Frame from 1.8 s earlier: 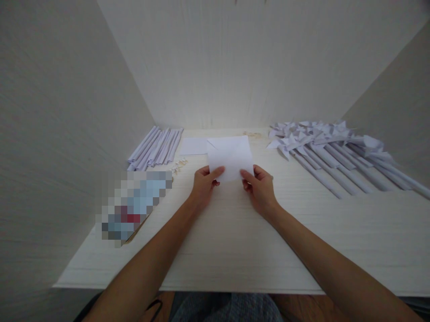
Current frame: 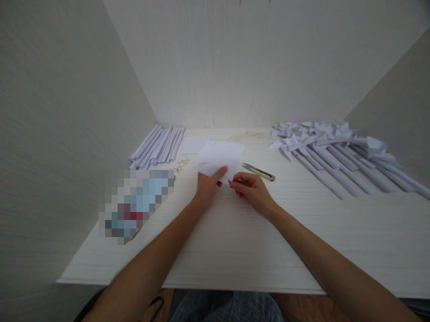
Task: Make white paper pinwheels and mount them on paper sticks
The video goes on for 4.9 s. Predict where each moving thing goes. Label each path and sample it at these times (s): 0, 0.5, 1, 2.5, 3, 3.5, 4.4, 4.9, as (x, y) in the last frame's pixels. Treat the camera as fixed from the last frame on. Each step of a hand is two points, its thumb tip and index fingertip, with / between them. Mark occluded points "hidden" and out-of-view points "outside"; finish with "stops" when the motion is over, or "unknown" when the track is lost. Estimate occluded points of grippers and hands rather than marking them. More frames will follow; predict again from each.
white paper square folded into a pinwheel: (221, 160) (224, 162) (223, 161) (233, 162) (236, 167) (236, 173) (233, 170) (233, 171)
left hand: (228, 167)/(221, 169) (230, 169)/(225, 170) (228, 167)/(223, 169) (228, 166)/(226, 167) (232, 172)/(231, 173) (236, 177)/(233, 173) (233, 173)/(230, 170) (234, 173)/(229, 170)
right hand: (229, 185)/(232, 185) (229, 180)/(235, 189) (234, 175)/(236, 182) (236, 174)/(237, 174) (237, 173)/(237, 173) (237, 175)/(238, 177) (239, 173)/(251, 161) (239, 172)/(250, 161)

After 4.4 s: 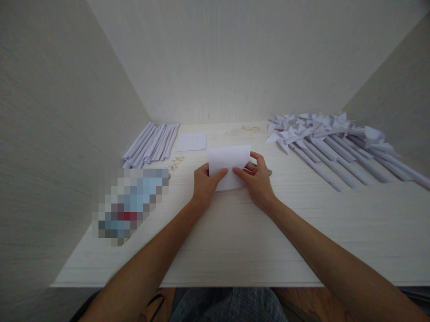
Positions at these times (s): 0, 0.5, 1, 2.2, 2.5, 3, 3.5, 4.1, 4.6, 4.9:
white paper square folded into a pinwheel: (228, 166) (228, 167) (229, 168) (234, 184) (225, 173) (222, 170) (224, 170) stops
left hand: (228, 169)/(225, 166) (228, 169)/(224, 166) (228, 170)/(224, 164) (234, 186)/(231, 178) (225, 172)/(220, 166) (223, 170)/(218, 165) (228, 172)/(223, 167) stops
right hand: (234, 168)/(246, 156) (234, 167)/(245, 156) (235, 170)/(246, 155) (236, 185)/(236, 163) (244, 166)/(245, 157) (235, 174)/(236, 174) (231, 172)/(235, 175) stops

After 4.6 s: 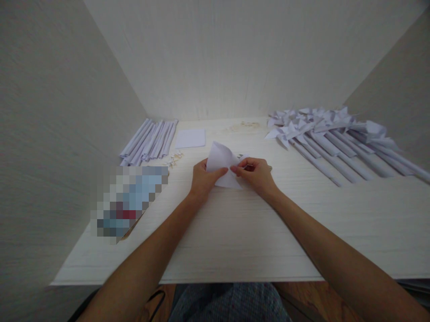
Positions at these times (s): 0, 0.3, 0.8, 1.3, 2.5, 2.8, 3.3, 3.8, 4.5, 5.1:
white paper square folded into a pinwheel: (224, 165) (225, 166) (225, 166) (227, 164) (220, 164) (215, 163) (216, 163) (222, 162) (224, 162) (226, 162)
left hand: (229, 169)/(224, 164) (229, 170)/(223, 164) (229, 169)/(223, 163) (228, 165)/(223, 161) (218, 163)/(209, 153) (213, 159)/(204, 155) (215, 158)/(207, 155) (223, 162)/(213, 153) (227, 165)/(217, 155) (228, 165)/(219, 155)
right hand: (229, 168)/(236, 172) (229, 168)/(237, 173) (230, 168)/(237, 173) (234, 166)/(249, 154) (244, 159)/(245, 161) (238, 167)/(240, 169) (227, 178)/(222, 171) (229, 165)/(228, 172) stops

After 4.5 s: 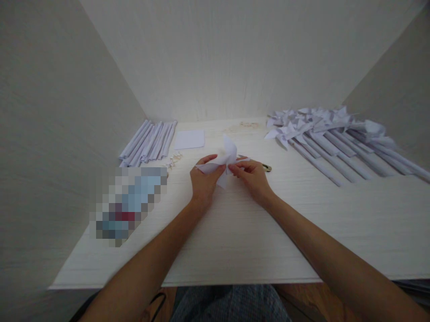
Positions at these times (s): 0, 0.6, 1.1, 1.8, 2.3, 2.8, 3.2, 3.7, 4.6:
white paper square folded into a pinwheel: (224, 163) (225, 163) (225, 162) (231, 164) (233, 172) (232, 183) (223, 166) (218, 164) (224, 162)
left hand: (226, 166)/(217, 156) (227, 166)/(218, 156) (229, 165)/(216, 153) (232, 167)/(221, 156) (225, 165)/(227, 158) (232, 183)/(227, 164) (221, 165)/(212, 155) (217, 160)/(211, 158) (225, 165)/(218, 160)
right hand: (229, 167)/(229, 174) (230, 166)/(231, 172) (230, 166)/(232, 171) (235, 163)/(251, 153) (237, 168)/(247, 146) (234, 182)/(236, 152) (242, 164)/(247, 142) (227, 178)/(225, 176) (226, 168)/(230, 172)

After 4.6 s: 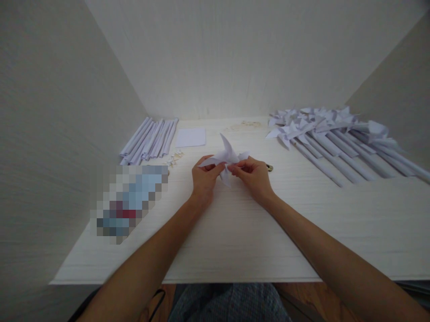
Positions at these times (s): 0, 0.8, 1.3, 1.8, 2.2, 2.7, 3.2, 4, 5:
white paper square folded into a pinwheel: (226, 160) (229, 159) (230, 159) (230, 159) (229, 159) (230, 159) (232, 160) (231, 167) (205, 210)
left hand: (227, 163)/(219, 158) (229, 163)/(220, 159) (230, 163)/(220, 159) (230, 164)/(220, 159) (230, 163)/(221, 158) (230, 164)/(220, 157) (229, 165)/(220, 157) (226, 170)/(220, 162) (197, 204)/(212, 189)
right hand: (227, 167)/(232, 171) (230, 163)/(233, 170) (232, 163)/(234, 170) (232, 163)/(234, 170) (232, 163)/(235, 170) (232, 163)/(235, 170) (235, 165)/(249, 145) (267, 154)/(267, 156) (170, 160)/(164, 161)

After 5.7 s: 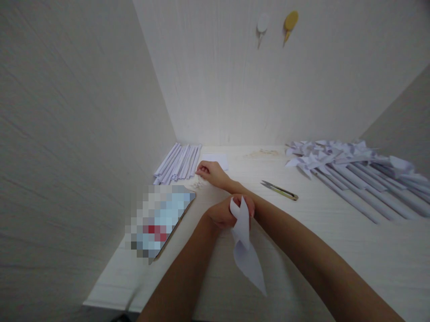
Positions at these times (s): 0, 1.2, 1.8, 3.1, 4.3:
white paper square folded into a pinwheel: (244, 238) (235, 181) (242, 184) (249, 184) (252, 185)
small wooden pin: (196, 174) (267, 178) (253, 192) hidden hidden
left hand: (240, 229)/(247, 214) (232, 182)/(229, 179) (242, 185)/(233, 182) (248, 188)/(239, 183) (249, 190)/(244, 186)
right hand: (196, 173)/(197, 174) (278, 175)/(273, 173) (253, 193)/(252, 195) (255, 189)/(256, 199) (254, 191)/(256, 200)

